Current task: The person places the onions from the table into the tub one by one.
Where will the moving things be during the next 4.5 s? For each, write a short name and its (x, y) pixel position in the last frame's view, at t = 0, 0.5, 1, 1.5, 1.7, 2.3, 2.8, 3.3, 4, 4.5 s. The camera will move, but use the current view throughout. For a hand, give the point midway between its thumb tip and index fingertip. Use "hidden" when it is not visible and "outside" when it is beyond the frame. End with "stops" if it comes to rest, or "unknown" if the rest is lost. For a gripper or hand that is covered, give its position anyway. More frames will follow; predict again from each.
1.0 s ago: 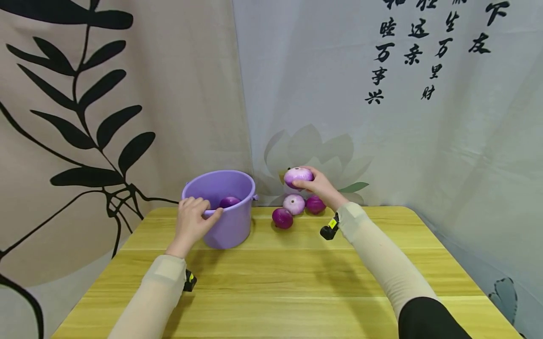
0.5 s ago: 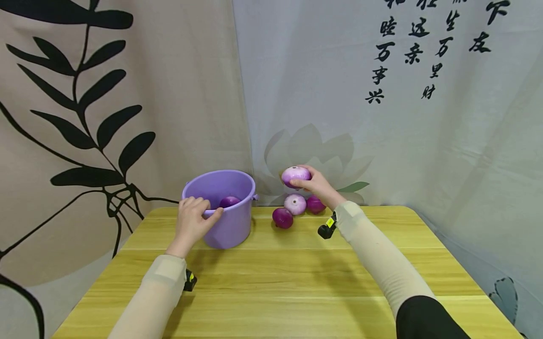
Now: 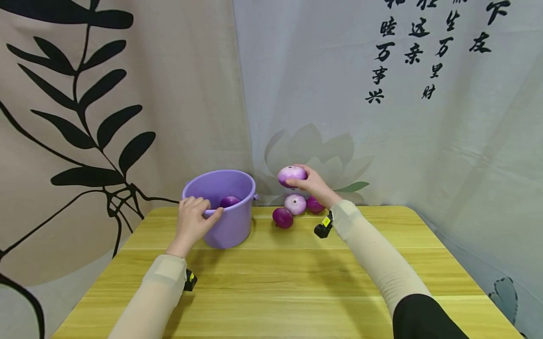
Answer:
pale purple onion: (292, 177) (286, 177) (280, 177) (274, 177) (272, 177) (263, 176) (257, 177) (248, 178) (239, 183) (237, 190)
right hand: (285, 173) (278, 174) (271, 174) (266, 174) (264, 174) (255, 173) (249, 174) (240, 175) (231, 180) (229, 187)

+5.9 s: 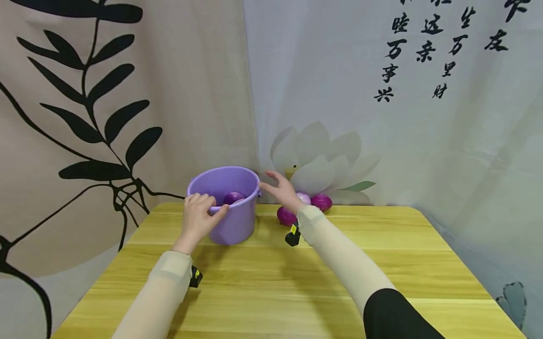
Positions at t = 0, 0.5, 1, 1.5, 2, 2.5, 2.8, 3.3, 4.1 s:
right hand: (258, 178) (282, 191) (294, 198) (319, 192) (322, 198) stops

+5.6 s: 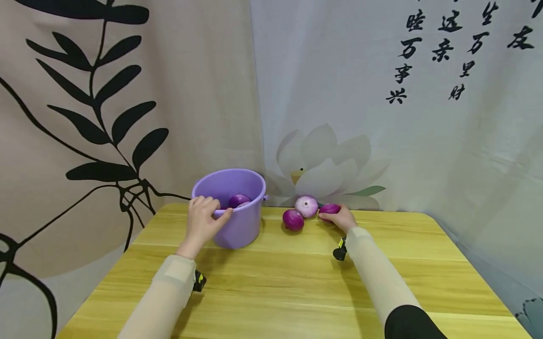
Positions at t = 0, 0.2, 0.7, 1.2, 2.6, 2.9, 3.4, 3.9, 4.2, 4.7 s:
dark purple onion: (330, 212) (331, 212) (334, 211) (335, 209) (340, 209) (339, 208) (340, 206) stops
right hand: (323, 210) (324, 211) (327, 209) (328, 207) (332, 207) (333, 205) stops

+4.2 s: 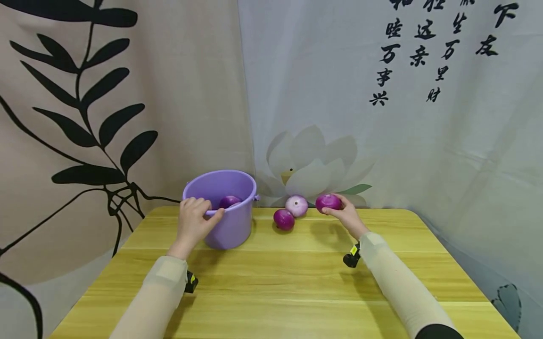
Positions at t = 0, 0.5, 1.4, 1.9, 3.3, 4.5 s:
dark purple onion: (329, 202) (329, 202) (330, 200) (330, 198) (330, 192) (324, 185)
right hand: (322, 202) (322, 200) (323, 199) (324, 196) (325, 189) (317, 183)

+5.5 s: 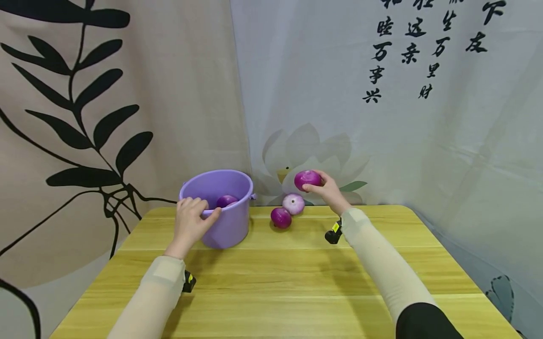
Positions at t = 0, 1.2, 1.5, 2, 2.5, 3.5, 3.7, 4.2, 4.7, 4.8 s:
dark purple onion: (308, 181) (298, 180) (294, 179) (288, 178) (282, 176) (264, 171) (260, 171) (250, 172) (239, 177) (238, 179)
right hand: (302, 179) (291, 178) (288, 177) (283, 176) (276, 174) (259, 169) (255, 169) (244, 170) (233, 175) (231, 177)

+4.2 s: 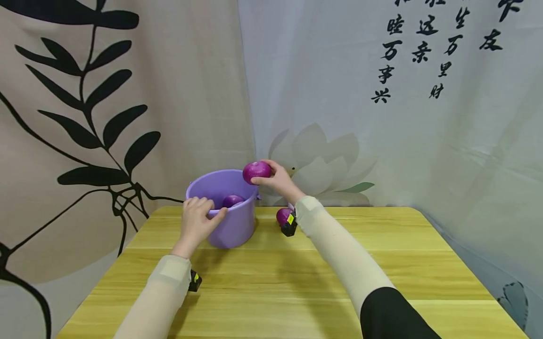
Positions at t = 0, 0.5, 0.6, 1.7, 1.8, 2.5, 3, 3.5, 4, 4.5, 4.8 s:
dark purple onion: (256, 172) (246, 177) (244, 179) (243, 193) stops
right hand: (251, 170) (239, 175) (238, 177) (236, 189) (237, 189) (277, 184) (287, 201) (280, 209) (279, 214) (280, 214) (283, 213)

